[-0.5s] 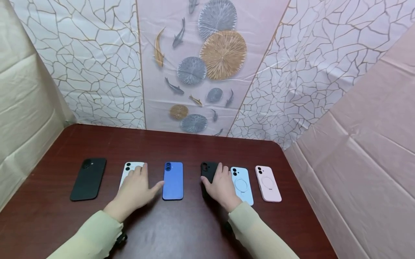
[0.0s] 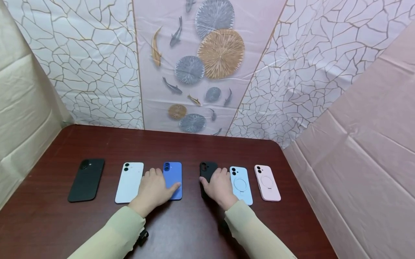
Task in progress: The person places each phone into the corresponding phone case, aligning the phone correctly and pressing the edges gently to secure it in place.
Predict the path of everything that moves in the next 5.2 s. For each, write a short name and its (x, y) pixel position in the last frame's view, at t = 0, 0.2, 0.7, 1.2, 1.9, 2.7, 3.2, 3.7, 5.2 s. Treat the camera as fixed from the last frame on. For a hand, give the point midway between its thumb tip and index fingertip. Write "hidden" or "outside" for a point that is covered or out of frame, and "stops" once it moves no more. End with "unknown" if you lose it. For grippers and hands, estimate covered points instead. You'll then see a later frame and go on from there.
black phone case: (207, 174) (207, 174) (207, 174) (207, 174) (207, 174) (206, 174) (206, 173) (209, 179) (194, 174)
right hand: (214, 173) (214, 174) (214, 175) (214, 175) (213, 174) (213, 174) (212, 174) (220, 170) (206, 167)

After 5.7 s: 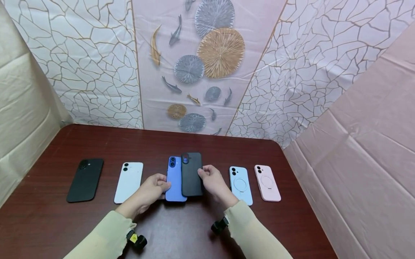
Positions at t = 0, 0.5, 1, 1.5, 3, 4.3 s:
black phone case: (192, 175) (188, 176) (185, 177) (184, 177) (182, 179) (180, 180)
right hand: (203, 168) (200, 171) (198, 172) (198, 171) (195, 172) (192, 175)

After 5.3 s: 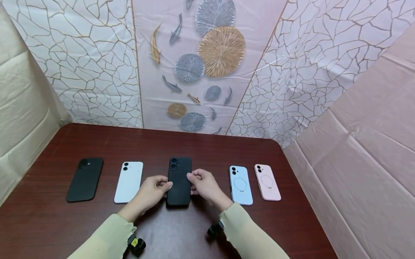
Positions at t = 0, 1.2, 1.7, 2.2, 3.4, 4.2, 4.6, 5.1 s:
left hand: (177, 181) (180, 185) (182, 185) (182, 185) (176, 178) (174, 172) (174, 173) (174, 175)

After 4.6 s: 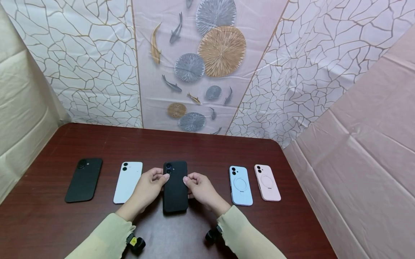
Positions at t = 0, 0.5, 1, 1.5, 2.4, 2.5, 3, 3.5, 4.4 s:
black phone case: (176, 186) (176, 190) (177, 191) (178, 192) (177, 194) (177, 194) (178, 194) (178, 196) (176, 189)
left hand: (173, 173) (174, 175) (176, 178) (177, 179) (178, 180) (178, 180) (178, 179) (179, 181) (174, 174)
right hand: (188, 180) (189, 174) (190, 174) (191, 173) (191, 171) (192, 171) (192, 171) (192, 172) (189, 178)

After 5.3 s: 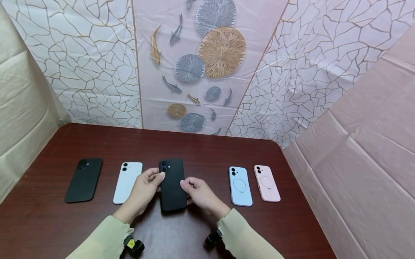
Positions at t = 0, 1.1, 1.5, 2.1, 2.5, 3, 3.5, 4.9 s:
left hand: (170, 171) (170, 169) (167, 164) (165, 164) (165, 165) (168, 165) (169, 166) (171, 170)

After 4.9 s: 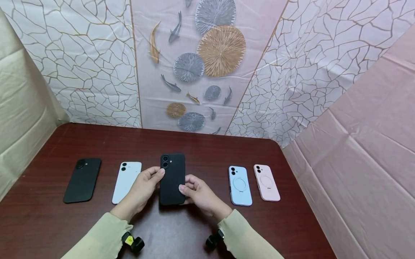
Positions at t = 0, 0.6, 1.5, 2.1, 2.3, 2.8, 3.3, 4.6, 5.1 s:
black phone case: (172, 180) (174, 178) (177, 175) (177, 174) (180, 171) (181, 171) (180, 176) (175, 182) (174, 182)
left hand: (171, 170) (173, 169) (176, 176) (176, 176) (177, 179) (176, 181) (176, 184) (172, 180) (171, 180)
right hand: (183, 185) (183, 183) (186, 180) (187, 178) (189, 176) (189, 176) (191, 174) (188, 181) (186, 180)

